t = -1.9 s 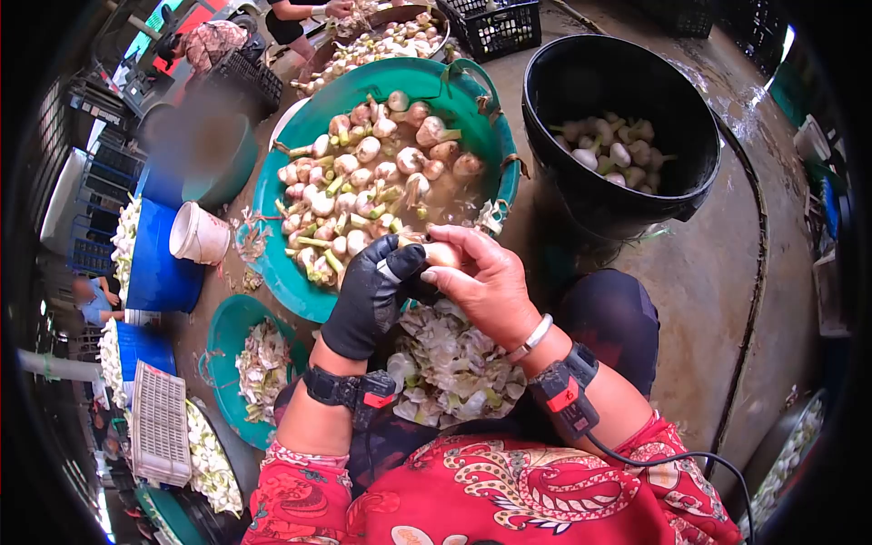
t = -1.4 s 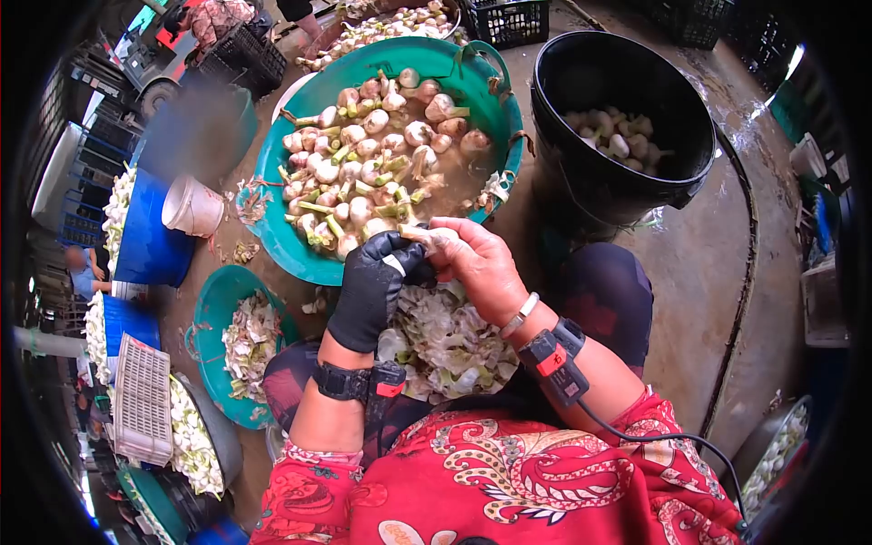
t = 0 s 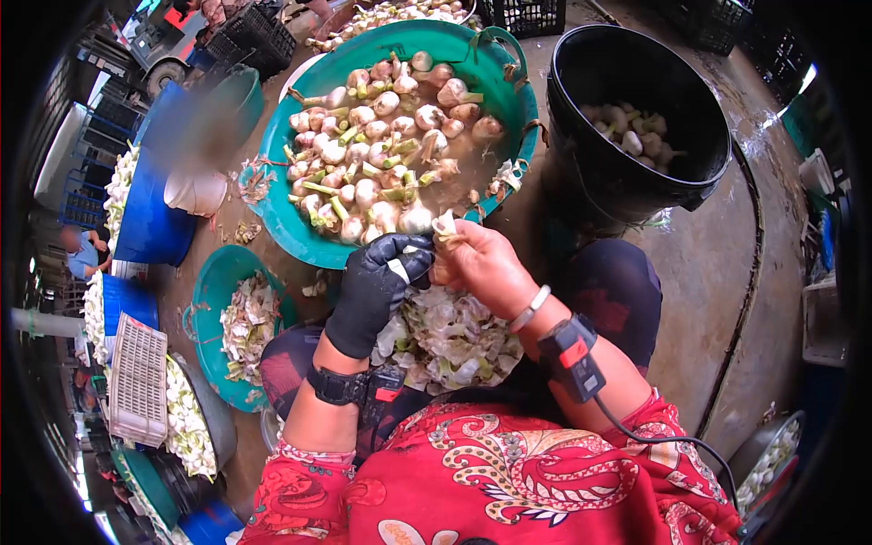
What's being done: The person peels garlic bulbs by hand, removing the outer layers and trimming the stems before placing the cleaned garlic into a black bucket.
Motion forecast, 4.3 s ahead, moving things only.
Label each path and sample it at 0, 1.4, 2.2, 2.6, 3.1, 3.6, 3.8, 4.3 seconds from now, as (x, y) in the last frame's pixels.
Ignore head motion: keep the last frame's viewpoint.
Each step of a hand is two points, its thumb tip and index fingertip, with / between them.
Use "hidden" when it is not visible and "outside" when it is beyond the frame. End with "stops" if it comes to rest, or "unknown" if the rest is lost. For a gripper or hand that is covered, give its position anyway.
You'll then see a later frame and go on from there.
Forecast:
small garlic bulb: (439, 245) (205, 335) hidden hidden hidden hidden hidden hidden
small purplish garlic bulb: hidden hidden (437, 168) (440, 153) (462, 203) (445, 229) (450, 220) (438, 247)
left hand: (423, 257)/(427, 240) (191, 325)/(191, 320) (395, 194)/(415, 170) (432, 159)/(424, 148) (406, 262)/(411, 255) (420, 227)/(430, 216) (412, 240)/(425, 217) (410, 252)/(418, 237)
right hand: (437, 240)/(429, 241) (444, 300)/(444, 300) (475, 213)/(473, 210) (471, 205)/(474, 185) (462, 207)/(465, 187) (440, 242)/(445, 211) (451, 228)/(453, 205) (442, 225)/(432, 242)

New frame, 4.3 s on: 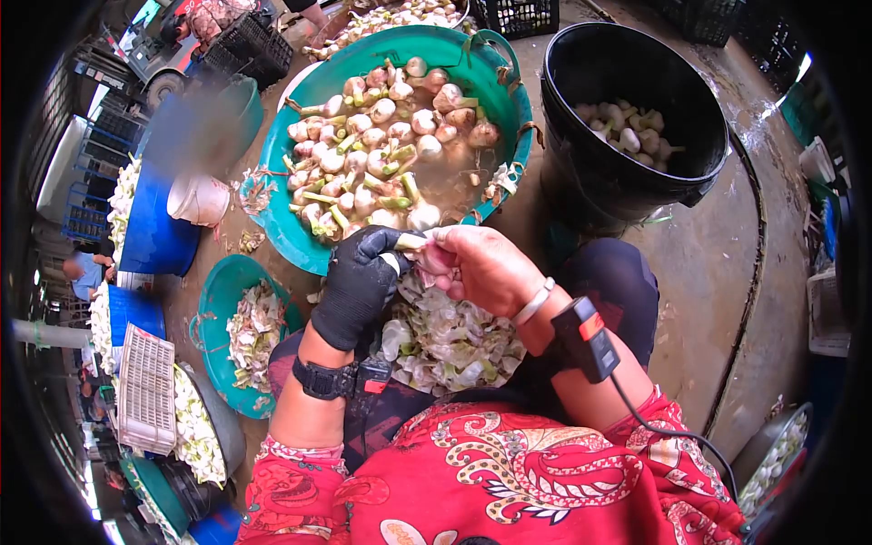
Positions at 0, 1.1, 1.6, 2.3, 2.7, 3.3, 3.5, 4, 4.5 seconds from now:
small purplish garlic bulb: (433, 253) (419, 258) (235, 386) hidden hidden hidden hidden hidden hidden
garlic bulb with green stem: (424, 215) (424, 215) (424, 215) (424, 215) (437, 201) (427, 245) (429, 257) (437, 275) (395, 264)
left hand: (407, 260)/(414, 244) (422, 294)/(408, 237) (223, 383)/(220, 378) (408, 200)/(437, 188) (397, 204)/(408, 190) (399, 245)/(410, 228) (400, 250)/(408, 227) (400, 258)/(406, 235) (375, 251)/(382, 229)
right hand: (437, 233)/(428, 250) (425, 268)/(424, 234) (454, 229)/(447, 226) (486, 194)/(481, 188) (443, 232)/(441, 166) (432, 246)/(426, 229) (447, 226)/(426, 239) (446, 238)/(416, 259) (433, 242)/(432, 243)

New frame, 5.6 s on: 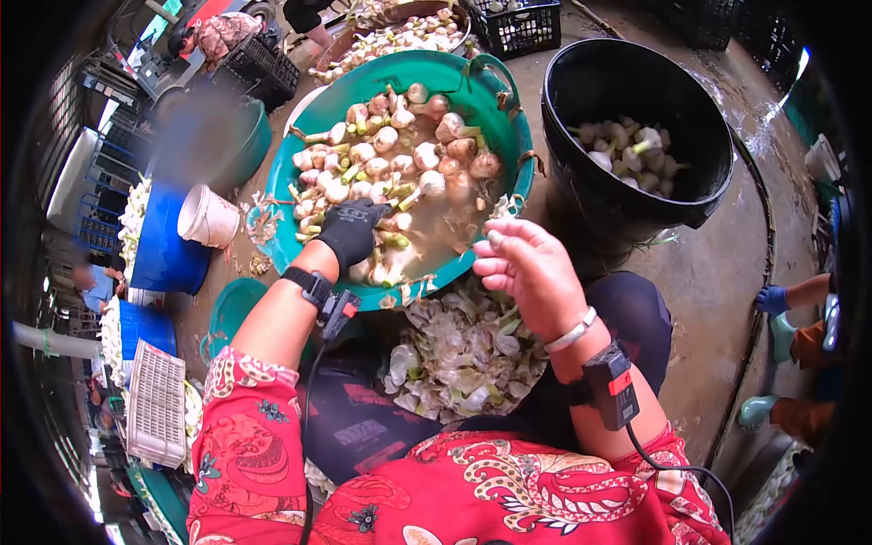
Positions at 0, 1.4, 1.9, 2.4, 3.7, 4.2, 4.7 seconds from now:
garlic bulb with green stem: hidden (425, 295) (437, 271) (440, 284) (644, 147) (644, 147) hidden
garlic bulb with green stem: hidden hidden hidden hidden (418, 256) (421, 225) (417, 274)
left hand: (371, 235)/(387, 211) (388, 294)/(397, 275) (390, 285)/(387, 269) (374, 281)/(378, 254) (410, 245)/(404, 217) (388, 249)/(389, 235) (384, 276)/(396, 260)
right hand: (498, 234)/(489, 229) (446, 268)/(416, 271) (419, 300)/(437, 244) (445, 306)/(424, 279) (564, 197)/(547, 194) (452, 270)/(455, 202) (413, 306)/(414, 247)

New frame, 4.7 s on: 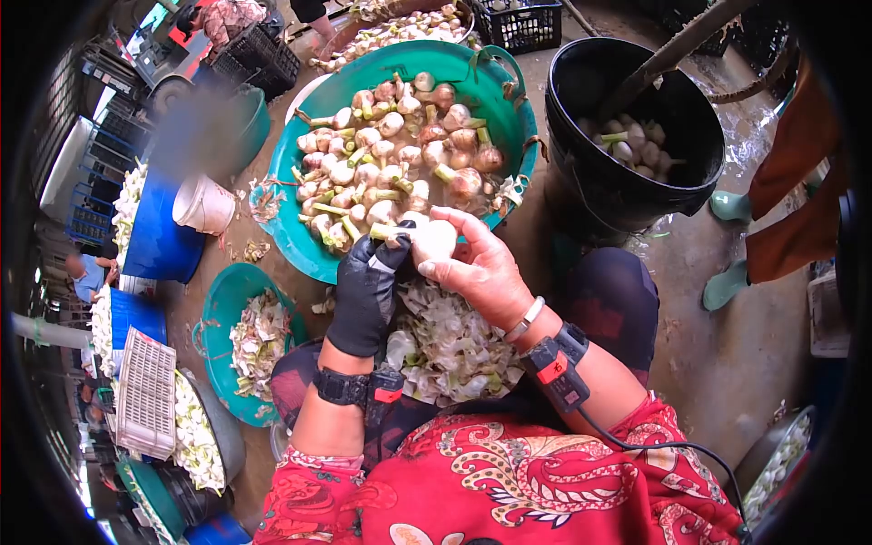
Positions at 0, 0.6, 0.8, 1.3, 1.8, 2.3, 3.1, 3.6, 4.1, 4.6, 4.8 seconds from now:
garlic bulb with green stem: (432, 241) (439, 247) (439, 246) (438, 308) (441, 283) (379, 249) (582, 161) hidden hidden hidden hidden
garlic bulb with green stem: hidden hidden hidden hidden hidden hidden hidden (393, 215) (428, 248) (441, 241) (439, 252)
left hand: (400, 241)/(410, 229) (407, 248)/(416, 242) (407, 244)/(417, 237) (422, 268)/(421, 247) (416, 272)/(419, 259) (343, 246)/(366, 233) (385, 227)/(393, 208) (379, 215)/(387, 202) (397, 248)/(403, 227) (408, 258)/(413, 235) (408, 253)/(415, 243)
right hand: (428, 271)/(429, 216) (454, 238)/(437, 223) (444, 242)/(436, 221) (437, 277)/(413, 305) (441, 247)/(432, 243) (459, 302)/(453, 288) (619, 147)/(572, 142) (503, 191)/(495, 186) (415, 287)/(429, 219) (434, 259)/(440, 218) (442, 248)/(438, 221)

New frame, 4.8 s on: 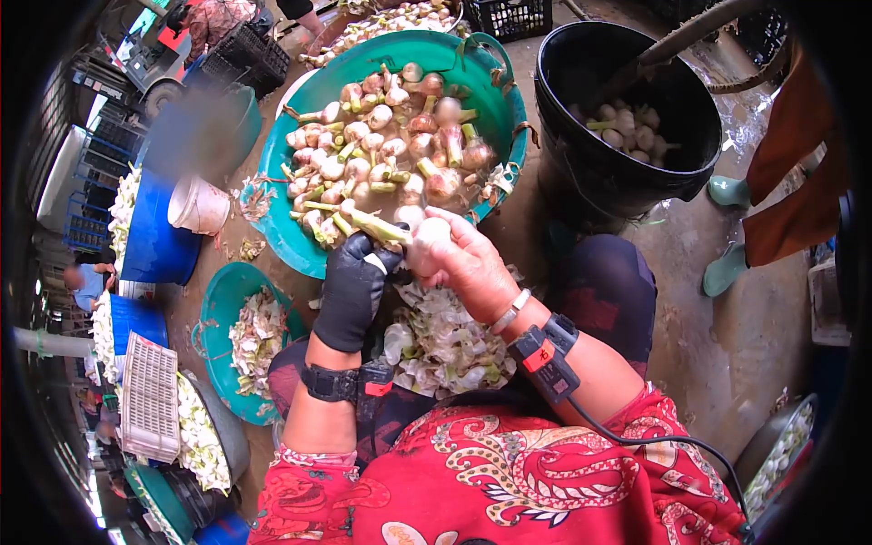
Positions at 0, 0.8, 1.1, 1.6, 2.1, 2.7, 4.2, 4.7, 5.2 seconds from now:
garlic bulb with green stem: (428, 244) (451, 253) (453, 259) (440, 260) (407, 242) (626, 133) hidden hidden hidden
left hand: (395, 247)/(402, 236) (398, 264)/(409, 249) (393, 252)/(401, 232) (403, 262)/(407, 232) (356, 249)/(373, 225) (398, 246)/(413, 232) (326, 223)/(345, 199) (386, 247)/(407, 227) (375, 233)/(390, 214)
right hand: (428, 241)/(425, 212) (461, 238)/(431, 244) (480, 243)/(420, 249) (458, 211)/(460, 197) (425, 286)/(423, 253) (490, 211)/(481, 206) (418, 234)/(414, 204) (470, 181)/(465, 175) (387, 263)/(396, 201)

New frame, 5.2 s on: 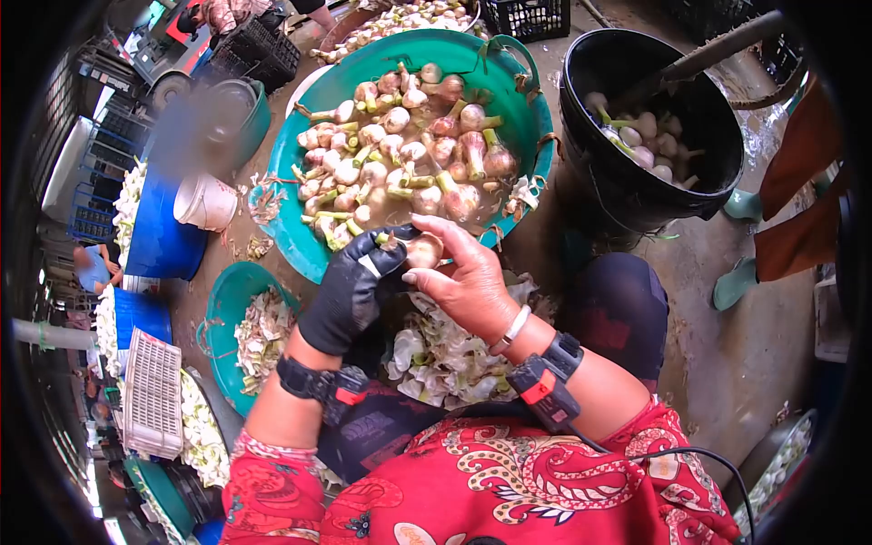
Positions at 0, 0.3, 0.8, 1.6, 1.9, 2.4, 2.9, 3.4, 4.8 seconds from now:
small white garlic bulb: (422, 251) (415, 295) (407, 324) (412, 350) (418, 377) (413, 357) (324, 308) hidden hidden
garlic bulb with green stem: hidden hidden (373, 279) (373, 279) (373, 279) (373, 279) (373, 279) (373, 279) (427, 264)
left hand: (399, 251)/(414, 230) (388, 291)/(401, 270) (379, 333)/(388, 308) (390, 348)/(396, 330) (402, 350)/(409, 332) (389, 343)/(398, 327) (292, 323)/(304, 306) (232, 403)/(235, 395) (390, 257)/(403, 244)
right hand: (409, 282)/(420, 216) (409, 306)/(409, 271) (405, 332)/(402, 298) (412, 330)/(398, 347) (419, 356)/(402, 378) (419, 340)/(409, 336) (514, 263)/(511, 240) (433, 308)/(420, 288) (416, 300)/(429, 229)

